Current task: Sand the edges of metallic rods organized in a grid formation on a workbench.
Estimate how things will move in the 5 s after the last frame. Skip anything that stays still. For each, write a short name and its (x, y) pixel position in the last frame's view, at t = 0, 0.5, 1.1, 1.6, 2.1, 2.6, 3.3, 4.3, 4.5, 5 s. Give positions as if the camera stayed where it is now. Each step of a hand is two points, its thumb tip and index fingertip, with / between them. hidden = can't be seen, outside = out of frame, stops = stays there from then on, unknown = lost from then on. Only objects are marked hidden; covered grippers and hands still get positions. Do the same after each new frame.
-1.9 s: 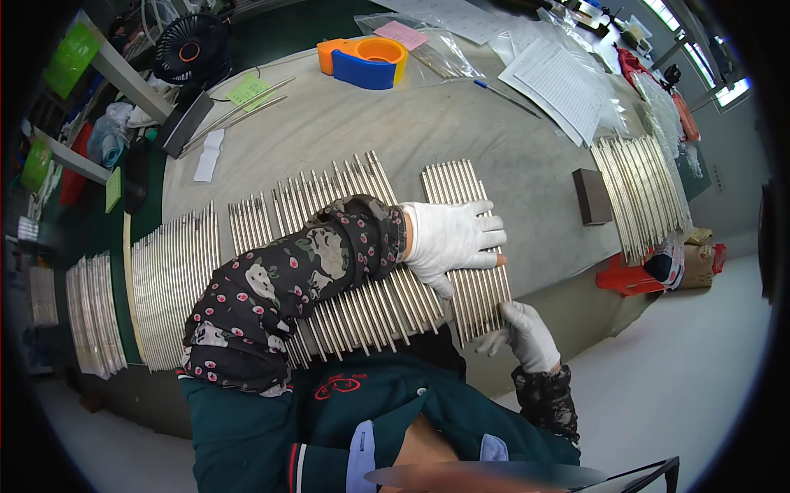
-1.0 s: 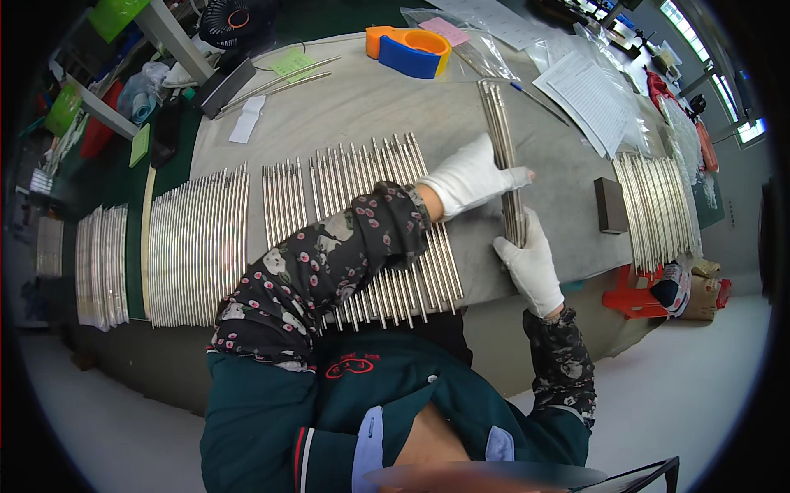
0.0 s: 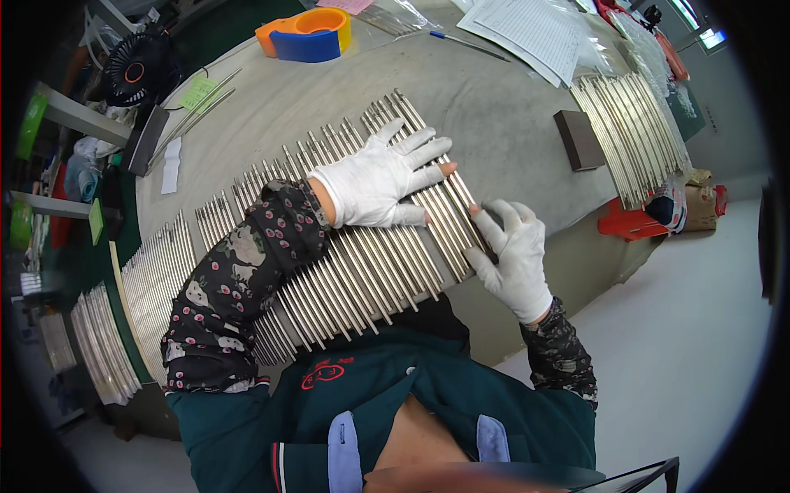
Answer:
dark brown sanding block: (579, 141) (579, 141) (579, 141) (579, 141) (579, 141) (579, 141) (572, 132) (501, 168) (470, 183) (499, 194)
bundle of metal rods: (434, 185) (411, 200) (418, 204) (412, 195) (409, 195) (433, 209) stops
single metal rod: hidden hidden hidden hidden hidden (452, 157) (472, 178) stops
left hand: (428, 220)/(447, 159) (386, 135)/(397, 102) (395, 143)/(408, 102) (368, 124)/(361, 111) (363, 123)/(357, 115) (419, 77)/(412, 77) (448, 105)/(447, 111) (444, 110)/(436, 117) stops
right hand: (476, 249)/(479, 209) (436, 308)/(448, 238) (432, 296)/(441, 225) (452, 289)/(448, 258) (445, 288)/(443, 261) (492, 271)/(487, 255) (555, 143)/(584, 115) (487, 196)/(502, 151) (457, 215)/(464, 168) (484, 220)/(496, 178)

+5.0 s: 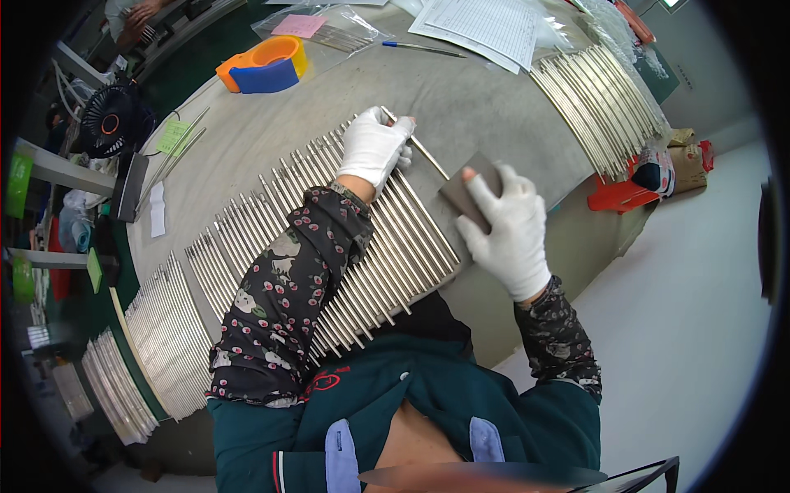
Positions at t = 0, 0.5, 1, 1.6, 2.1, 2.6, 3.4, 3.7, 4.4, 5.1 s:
dark brown sanding block: (474, 191) (499, 187) (504, 209) (490, 235) (498, 248) (486, 237) (497, 231) (501, 229) (478, 200) (456, 177)
single metal rod: (444, 176) (446, 174) (440, 172) (429, 195) hidden hidden hidden hidden hidden hidden
left hand: (416, 120)/(401, 127) (414, 118)/(401, 127) (407, 115)/(395, 125) (370, 146)/(375, 113) (364, 161)/(371, 123) (386, 169)/(399, 129) (409, 157)/(419, 120) (402, 165)/(413, 123) (404, 175)/(408, 128) (406, 175)/(407, 125)
right hand: (464, 219)/(470, 176) (485, 210)/(497, 168) (496, 233)/(505, 191) (483, 263)/(488, 219) (494, 279)/(505, 224) (480, 271)/(490, 219) unknown

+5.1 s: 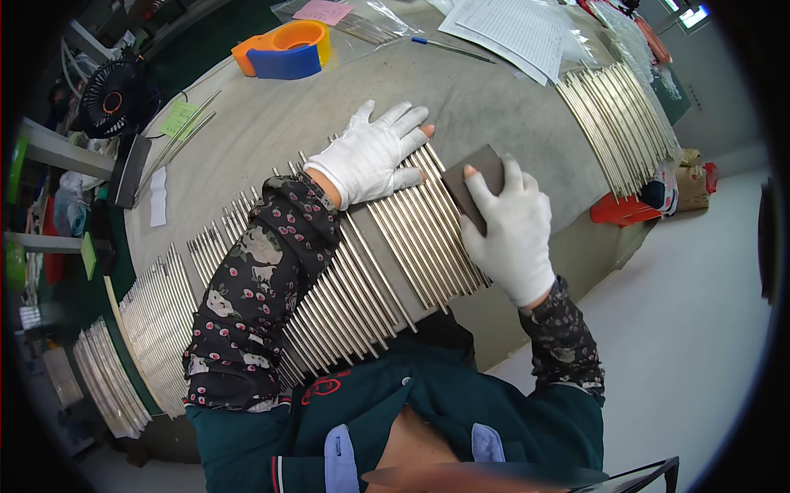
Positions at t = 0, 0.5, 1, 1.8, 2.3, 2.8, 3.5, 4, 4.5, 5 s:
dark brown sanding block: (476, 186) (540, 271) (530, 279) (476, 303) (498, 298) (517, 292) (516, 297) (513, 301) (507, 306) (508, 310)
bundle of metal rods: (430, 224) (438, 215) (434, 198) (440, 199) (439, 199) (448, 205) (447, 205) (445, 207) (453, 201) (465, 195)
left hand: (421, 178)/(425, 126) (428, 167)/(430, 121) (381, 134)/(383, 88) (391, 149)/(395, 107) (389, 149)/(405, 109) (437, 166)/(455, 130) (433, 174)/(450, 134) (422, 182)/(440, 141) (449, 169)/(462, 131) (342, 235)/(365, 161)
right hand: (474, 219)/(474, 171) (534, 303)/(543, 260) (524, 312)/(531, 267) (478, 331)/(470, 303) (487, 326)/(502, 289) (503, 319)/(522, 281) (504, 325)/(522, 284) (501, 328)/(520, 287) (495, 336)/(513, 295) (495, 336)/(512, 294)

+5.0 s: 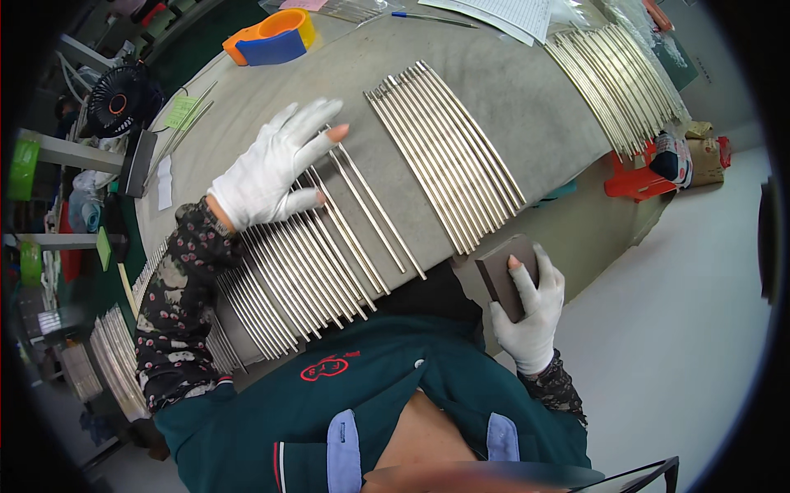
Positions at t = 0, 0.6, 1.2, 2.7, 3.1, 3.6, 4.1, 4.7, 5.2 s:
dark brown sanding block: (509, 276) (499, 286) (472, 284) (511, 263) (448, 305) (412, 299) (381, 318) (452, 263) (396, 277)
wide row of metal rods: (309, 253) (363, 214) (369, 207) (381, 194) stops
narrow row of metal rods: (232, 293) (232, 293) (232, 293) (252, 280) (301, 251) (312, 245) (312, 241) (291, 251) (289, 247)
left hand: (330, 201)/(348, 129) (382, 129)/(391, 76) (362, 137)/(369, 94) (273, 273)/(266, 214) (308, 162)/(306, 102) (301, 163)/(307, 125) (292, 176)/(284, 135) (364, 288)/(374, 229) (289, 162)/(284, 142)
right hand: (497, 305)/(510, 258) (492, 317)/(500, 271) (462, 316)/(470, 272) (503, 291)/(512, 238) (451, 323)/(443, 308) (416, 314)/(392, 320) (395, 329)/(369, 334) (459, 291)/(458, 256) (398, 310)/(390, 254)

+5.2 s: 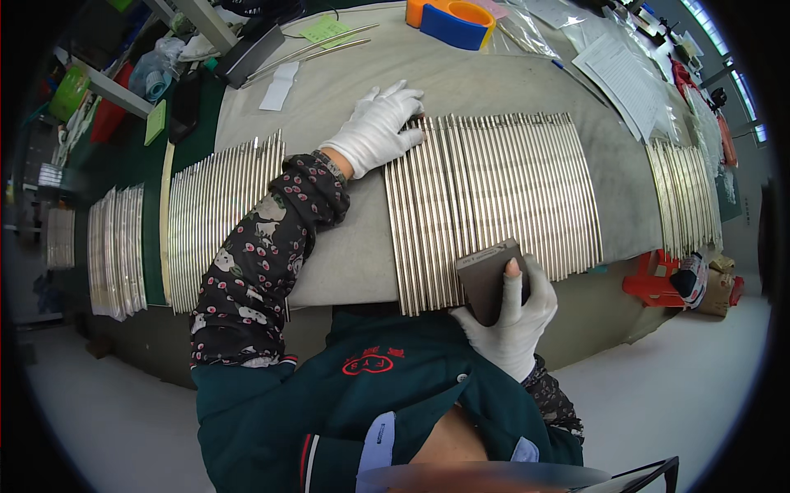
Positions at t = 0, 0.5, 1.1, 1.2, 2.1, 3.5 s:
dark brown sanding block: (491, 281) (489, 278) (537, 288) (592, 288) (601, 179) (594, 166)
single metal rod: (442, 212) (441, 211) (467, 188) (523, 195) (586, 182) (585, 179)
left hand: (417, 135)/(418, 115) (421, 131)/(418, 119) (469, 75)/(470, 82) (518, 60)/(519, 69) (567, 119)/(561, 121) (565, 121)/(560, 122)
right hand: (462, 313)/(517, 258) (460, 305)/(511, 258) (496, 308)/(578, 281) (548, 295)/(631, 284) (588, 203)/(606, 168) (594, 184)/(604, 150)

